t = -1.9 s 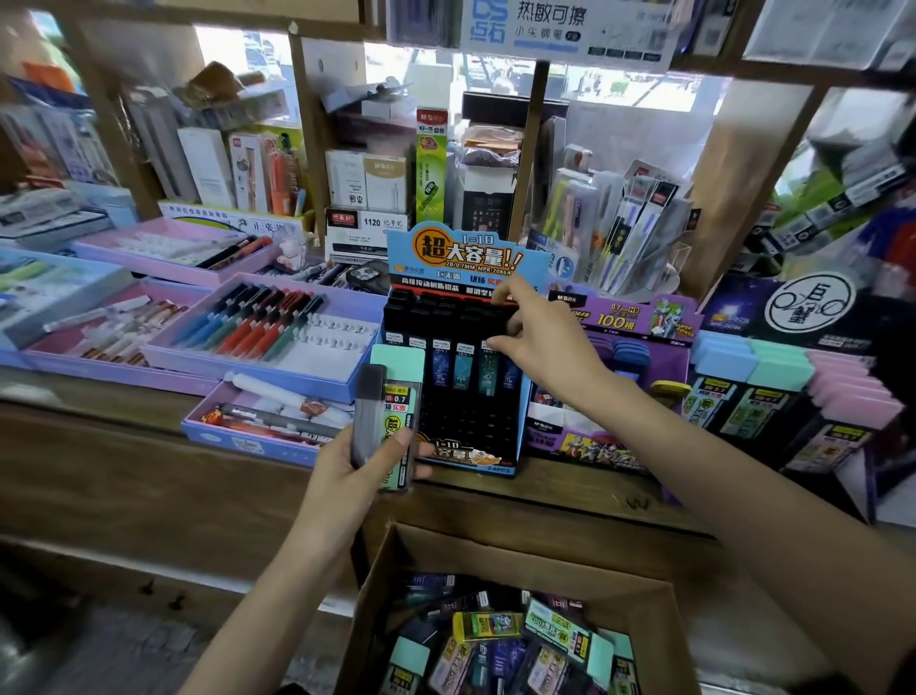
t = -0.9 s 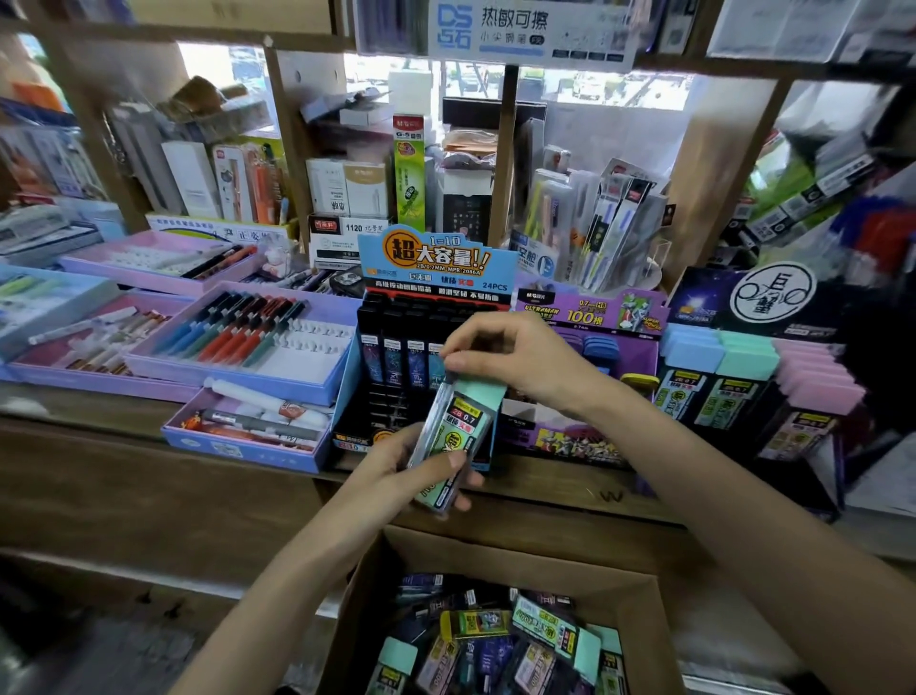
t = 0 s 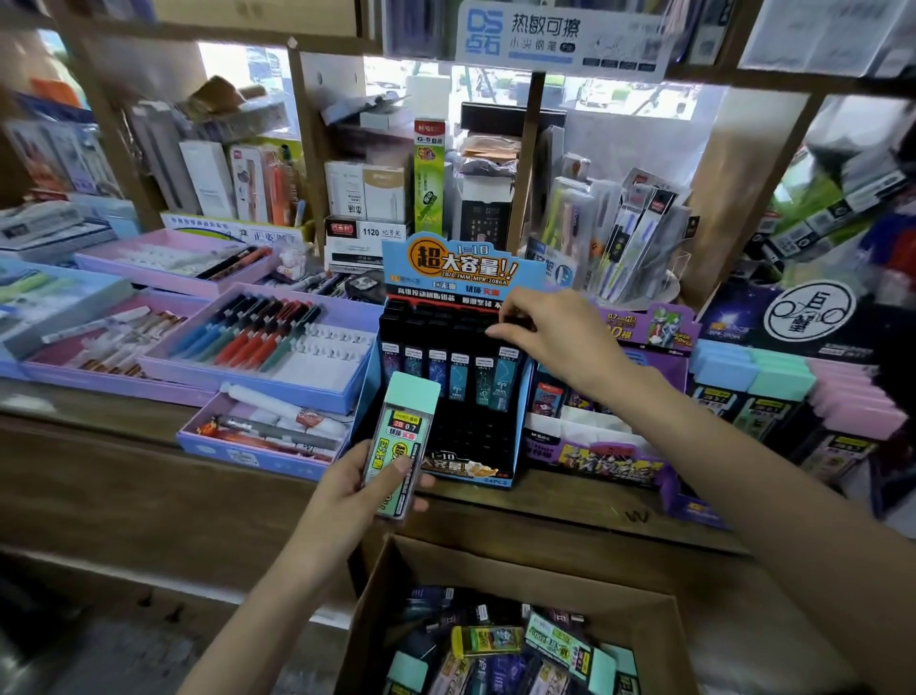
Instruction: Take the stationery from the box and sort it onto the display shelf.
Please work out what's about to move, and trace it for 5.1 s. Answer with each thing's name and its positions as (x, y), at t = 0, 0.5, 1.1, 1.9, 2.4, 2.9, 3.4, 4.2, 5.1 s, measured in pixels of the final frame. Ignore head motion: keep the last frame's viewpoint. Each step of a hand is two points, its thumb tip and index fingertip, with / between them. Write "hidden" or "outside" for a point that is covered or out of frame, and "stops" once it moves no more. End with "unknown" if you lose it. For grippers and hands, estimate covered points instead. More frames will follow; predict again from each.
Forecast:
mint-capped wide lead case: (401, 441) (403, 441) (403, 441) (436, 433) (694, 414) (771, 406) (774, 408) (762, 409) (765, 416)
left hand: (407, 460)/(420, 448) (406, 459)/(419, 446) (409, 459)/(421, 446) (444, 454)/(456, 436) (654, 477)/(639, 444) (647, 465)/(641, 439) (640, 468)/(636, 437) (641, 462)/(641, 430) (461, 685)/(453, 631)
right hand: (485, 324)/(503, 312) (484, 323)/(503, 313) (491, 326)/(508, 318) (492, 336)/(503, 323) (721, 377)/(731, 369) (790, 389)/(793, 380) (795, 385)/(787, 376) (778, 398)/(779, 360) (586, 689)/(585, 636)

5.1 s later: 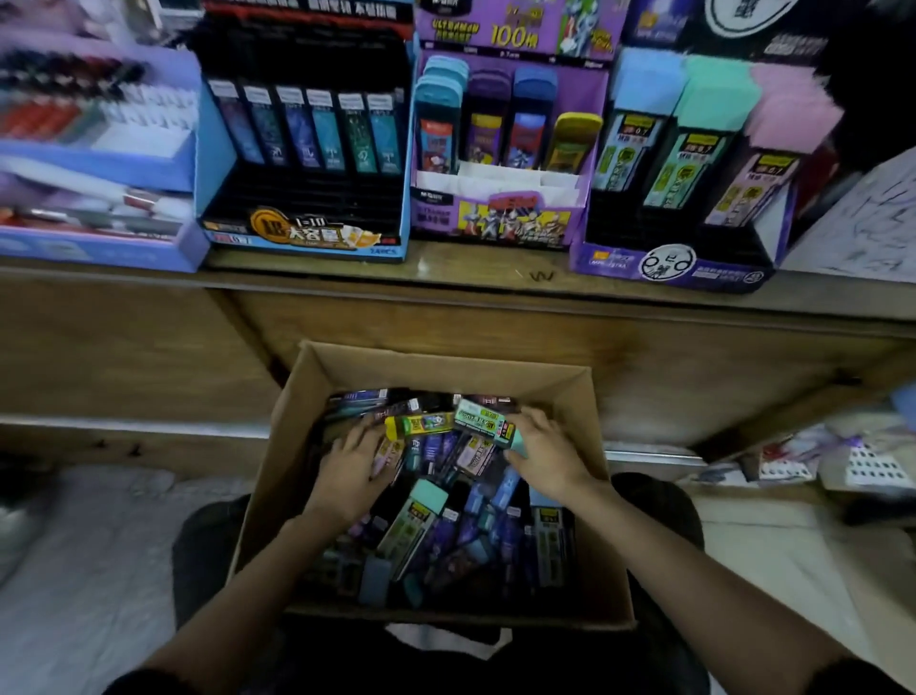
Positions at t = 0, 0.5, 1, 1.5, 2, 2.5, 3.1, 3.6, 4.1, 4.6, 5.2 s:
mint-capped wide lead case: (487, 424) (477, 431) (476, 443) (471, 447) (485, 465) (493, 463) (485, 406) (518, 378) (555, 288) (572, 236) (717, 135)
yellow cartoon lead case: (419, 424) (419, 424) (419, 424) (425, 434) (414, 413) (413, 447) (424, 509) (420, 462) (415, 394) (493, 334) (530, 288)
slim purple galaxy lead tube: hidden hidden hidden hidden (474, 495) (475, 515) (467, 453) (427, 422) (401, 297) (488, 230) (505, 206)
slim dark blue lead tube with grey back: hidden hidden hidden hidden (469, 517) (486, 535) (460, 496) (419, 467) (417, 337) (484, 297) (515, 252)
slim black and red lead tube: hidden hidden (404, 435) (405, 449) (398, 418) (388, 455) hidden hidden (364, 308) (444, 232) (471, 207)
left hand: (392, 458)/(384, 421) (410, 465)/(403, 424) (405, 448)/(393, 424) (424, 459)/(408, 430) (413, 432)/(408, 420) (419, 469)/(422, 476) (469, 474)/(464, 472) (438, 460)/(444, 465) (423, 339)/(426, 325) (503, 269)/(499, 266) (523, 236)/(518, 240)
right hand: (504, 447)/(507, 411) (491, 449)/(493, 409) (479, 465)/(487, 437) (475, 461)/(494, 440) (493, 480)/(490, 454) (500, 479)/(499, 452) (491, 426)/(490, 396) (525, 389)/(534, 369) (566, 280)/(582, 245) (573, 206)/(597, 165) (732, 101)/(725, 80)

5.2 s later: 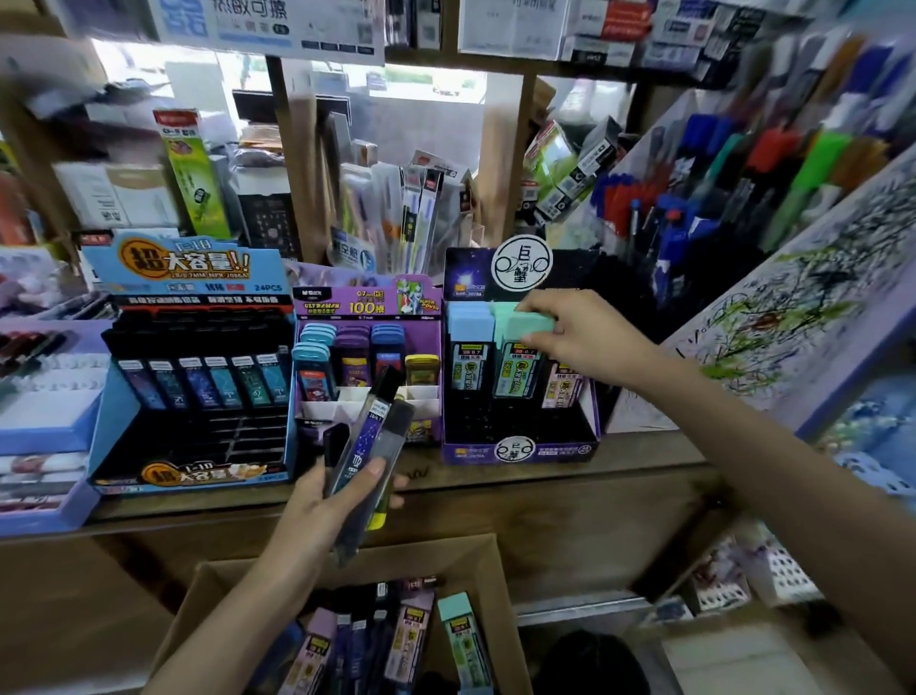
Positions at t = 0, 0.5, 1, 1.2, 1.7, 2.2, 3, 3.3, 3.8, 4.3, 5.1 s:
mint-capped wide lead case: (522, 355) (519, 369) stops
yellow cartoon lead case: (378, 516) (383, 513) (381, 511) (361, 511) (211, 472) (66, 505) outside outside (34, 539) (11, 530) (7, 530)
slim purple galaxy lead tube: (366, 434) (371, 431) (363, 427) (339, 429) (188, 443) (42, 469) outside outside (26, 498) (172, 344) (168, 393)
slim dark blue lead tube with grey back: (376, 473) (381, 474) (372, 475) (350, 475) (286, 408) (194, 398) (121, 380) (126, 392) stops
slim black and red lead tube: (335, 443) (340, 441) (331, 439) (304, 442) (143, 465) outside outside outside outside outside outside
left hand: (378, 461)/(381, 459) (386, 462)/(390, 457) (377, 461)/(381, 451) (356, 460)/(363, 446) (202, 472)/(223, 452) (55, 507)/(80, 493) outside outside/(15, 528) (29, 554)/(53, 532) (7, 545)/(43, 522) (2, 545)/(37, 531)
right hand: (521, 338)/(514, 324) (520, 354)/(515, 330) (420, 385)/(431, 381) (363, 419)/(375, 425) (304, 357)/(319, 364) (197, 332)/(187, 355) (116, 359)/(127, 347) (127, 372)/(167, 391) outside (145, 309)/(148, 294) (136, 372)/(145, 335)

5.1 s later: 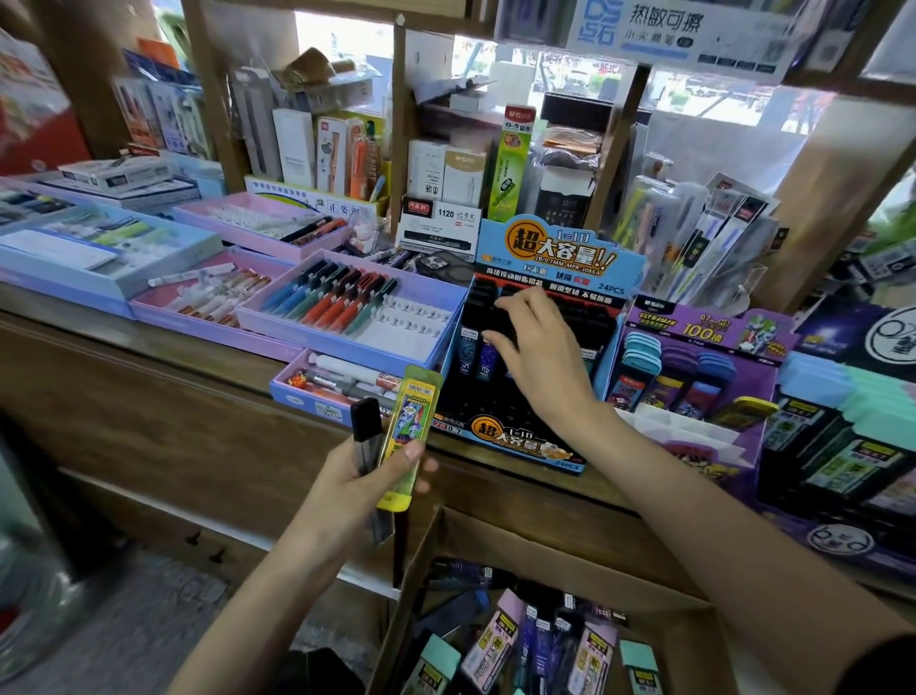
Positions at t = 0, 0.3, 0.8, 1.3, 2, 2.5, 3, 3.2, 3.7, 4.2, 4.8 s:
yellow cartoon lead case: (409, 436) (422, 432) (525, 412) (648, 466) (796, 378) (739, 398) stops
slim black and red lead tube: (371, 459) (383, 458) (447, 442) (586, 448) (623, 437) (635, 442) (639, 448) (618, 443) (538, 337) (513, 361) (511, 359)
left hand: (419, 448)/(428, 445) (431, 446)/(439, 439) (508, 440)/(503, 446) (661, 439)/(652, 443) (658, 438)/(658, 410) (678, 448)/(671, 428) (674, 452)/(680, 435) (650, 445)/(650, 420) (477, 440)/(467, 395) (465, 434)/(458, 409) (494, 504)/(504, 484)
right hand: (487, 333)/(500, 304) (496, 320)/(504, 297) (566, 396)/(564, 396) (675, 424)/(661, 419) (823, 332)/(845, 329) (747, 375)/(753, 363) (693, 399)/(686, 394) (634, 402)/(646, 400) (557, 308)/(560, 302) (523, 332)/(527, 318) (576, 428)/(579, 437)

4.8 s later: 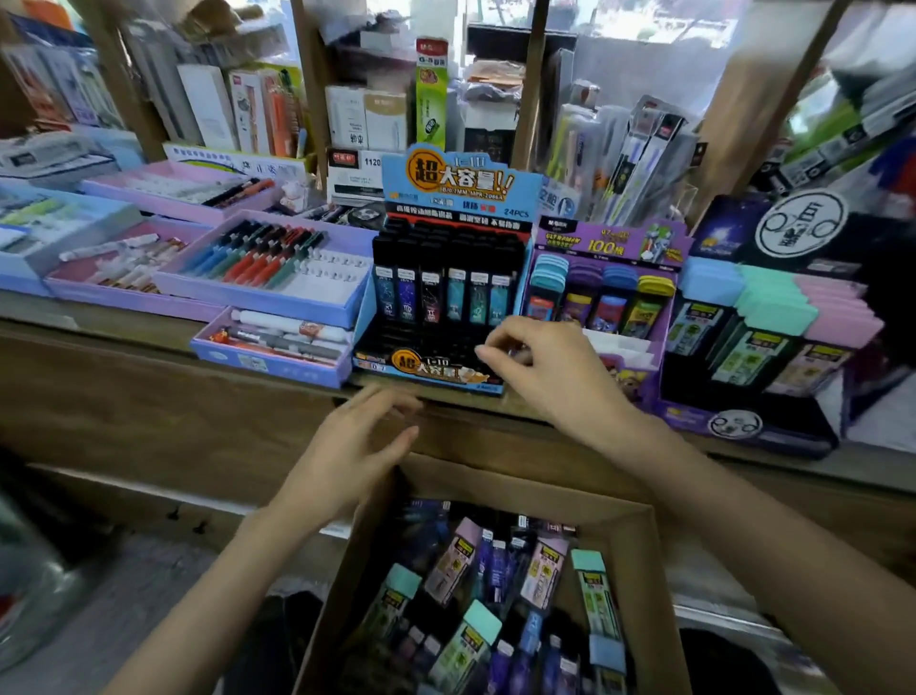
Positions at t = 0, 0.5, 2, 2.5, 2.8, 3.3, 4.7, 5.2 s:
pink-capped wide lead case: (544, 569) (547, 575) (572, 561) (557, 513) (567, 508) (591, 507) (841, 358) (825, 362)
pink-capped wide lead case: (454, 559) (460, 563) (472, 562) (510, 600) (523, 610) (508, 572) (606, 384) (642, 387)
slim light blue and pink lead tube: (528, 638) (528, 638) (553, 645) (527, 591) (536, 558) (522, 512) (626, 318) (663, 324)
slim indigo constellation lead tube: hidden hidden (462, 521) (495, 533) (510, 539) (494, 498) (590, 318) (628, 320)
left hand: (413, 429)/(421, 410) (455, 571)/(448, 549) (476, 547)/(475, 533) (518, 551)/(523, 543) (536, 575)/(530, 548) (519, 532)/(517, 508) (622, 351)/(622, 321) (659, 354)/(657, 327)
right hand: (476, 346)/(484, 356) (560, 569)/(575, 598) (556, 583)/(559, 569) (538, 539)/(542, 506) (546, 530)/(551, 504) (595, 502)/(580, 487) (857, 360)/(874, 335) (840, 357)/(865, 312)

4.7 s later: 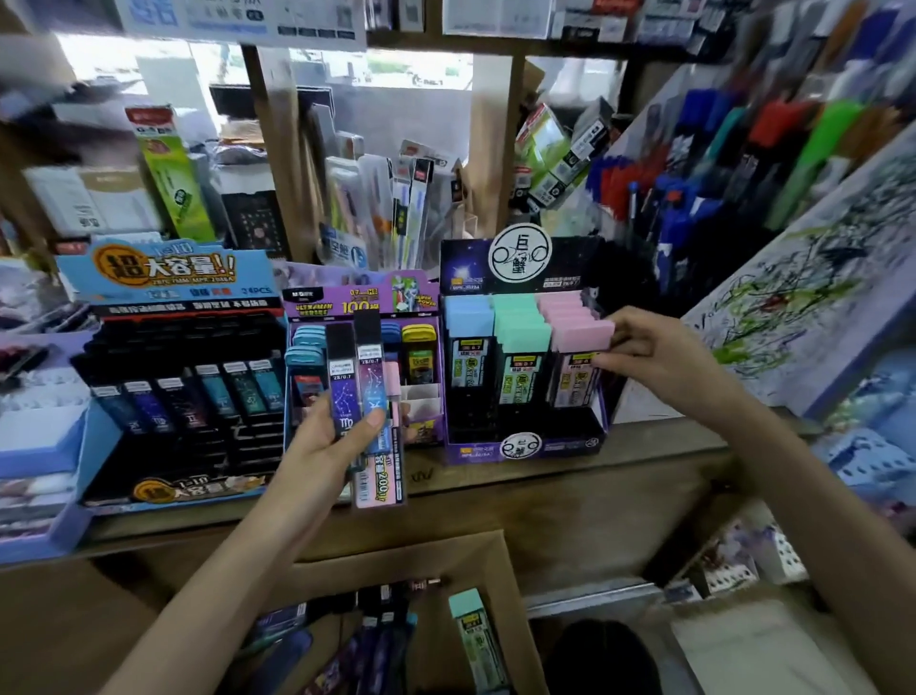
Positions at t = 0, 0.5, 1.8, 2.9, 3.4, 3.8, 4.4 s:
pink-capped wide lead case: (381, 451) (422, 440) (261, 479) (64, 550) (186, 512) (445, 384) (583, 376)
slim light blue and pink lead tube: (372, 384) (410, 379) (325, 351) (204, 397) (208, 399) stops
slim indigo constellation lead tube: (343, 390) (385, 380) (240, 424) (51, 499) (171, 451) (294, 412) (391, 403)
left hand: (382, 415)/(382, 381) (420, 407)/(419, 377) (272, 442)/(292, 414) (94, 510)/(119, 474) (211, 467)/(226, 435) (324, 423)/(331, 425) (400, 410)/(403, 427)
right hand: (590, 361)/(589, 340) (579, 361)/(585, 318) (341, 299)/(349, 290) (199, 364)/(204, 356) (218, 438)/(216, 426) (473, 341)/(471, 327) (604, 347)/(599, 330)

